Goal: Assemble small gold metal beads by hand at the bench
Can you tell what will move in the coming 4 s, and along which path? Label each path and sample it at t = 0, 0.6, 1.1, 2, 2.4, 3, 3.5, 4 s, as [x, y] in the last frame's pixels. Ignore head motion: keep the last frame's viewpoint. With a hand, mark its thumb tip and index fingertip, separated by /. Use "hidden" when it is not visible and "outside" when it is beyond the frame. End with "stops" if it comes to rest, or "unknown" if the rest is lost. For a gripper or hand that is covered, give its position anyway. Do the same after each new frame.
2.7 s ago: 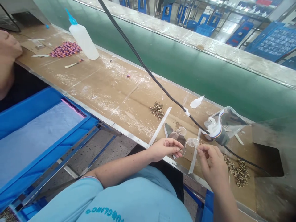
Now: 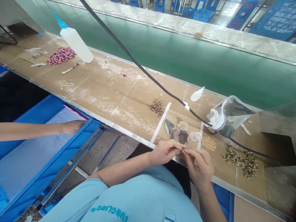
small gold metal bead: [183, 150] [183, 150] [183, 150] [179, 141] [180, 140] [180, 143] [182, 142] [184, 144]
left hand: [180, 151]/[182, 151] [180, 151]/[183, 152] [181, 152]/[183, 152] [178, 145]/[177, 141] [178, 143]/[178, 139] [177, 145]/[178, 140] [179, 144]/[180, 141] [179, 145]/[183, 147]
right hand: [186, 153]/[184, 152] [186, 153]/[185, 152] [186, 153]/[185, 152] [186, 143]/[189, 141] [187, 142]/[185, 141] [187, 147]/[184, 147] [185, 146]/[183, 145] [187, 146]/[182, 145]

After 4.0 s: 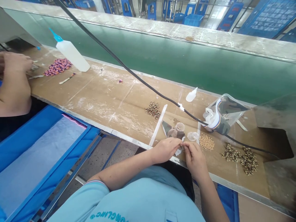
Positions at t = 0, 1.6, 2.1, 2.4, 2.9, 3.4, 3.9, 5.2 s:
large handful of gold beads: [242, 158] [242, 158] [242, 158] [242, 158] [242, 158] [242, 158] [242, 158] [253, 162]
left hand: [178, 146]/[181, 147] [178, 150]/[181, 148] [171, 140]/[173, 140] [157, 109]/[158, 103] [155, 114]/[158, 109] [151, 120]/[154, 114] stops
right hand: [185, 146]/[181, 146] [202, 151]/[202, 151] unknown

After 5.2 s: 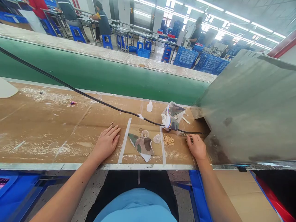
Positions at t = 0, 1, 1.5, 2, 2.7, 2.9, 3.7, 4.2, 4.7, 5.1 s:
large handful of gold beads: [194, 142] [230, 184] stops
small handful of gold beads: hidden [196, 146] [196, 146] [196, 146] [196, 146] [187, 140] [189, 145] [192, 144] [205, 145] [224, 183]
right hand: [187, 136]/[188, 138] [229, 170]/[229, 178] unknown

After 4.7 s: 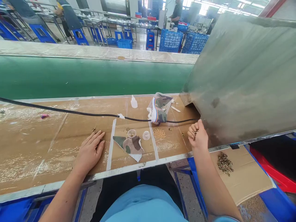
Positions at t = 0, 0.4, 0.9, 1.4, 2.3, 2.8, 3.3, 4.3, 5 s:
small handful of gold beads: [196, 132] [219, 164] [229, 169] [230, 171] hidden hidden hidden hidden hidden
few loose gold beads: hidden [186, 137] [186, 137] [186, 137] [172, 130] [171, 129] [175, 133] [201, 161] [219, 169]
right hand: [201, 119]/[198, 130] [222, 148]/[223, 162] [229, 159]/[226, 164] [222, 160]/[222, 163] [171, 132]/[171, 126] [170, 132]/[166, 129] [175, 132]/[171, 132] [197, 156]/[196, 156] [213, 163]/[212, 162]

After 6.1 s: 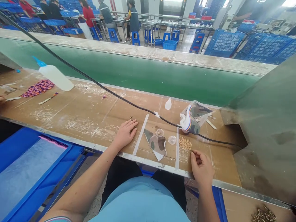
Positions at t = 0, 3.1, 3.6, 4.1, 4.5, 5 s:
small gold metal bead: hidden hidden [152, 141] [160, 150] stops
left hand: [136, 128]/[138, 123] [129, 117]/[132, 116] [152, 142]/[151, 142] [159, 152]/[159, 143] [159, 152]/[160, 145] [159, 153]/[161, 144]

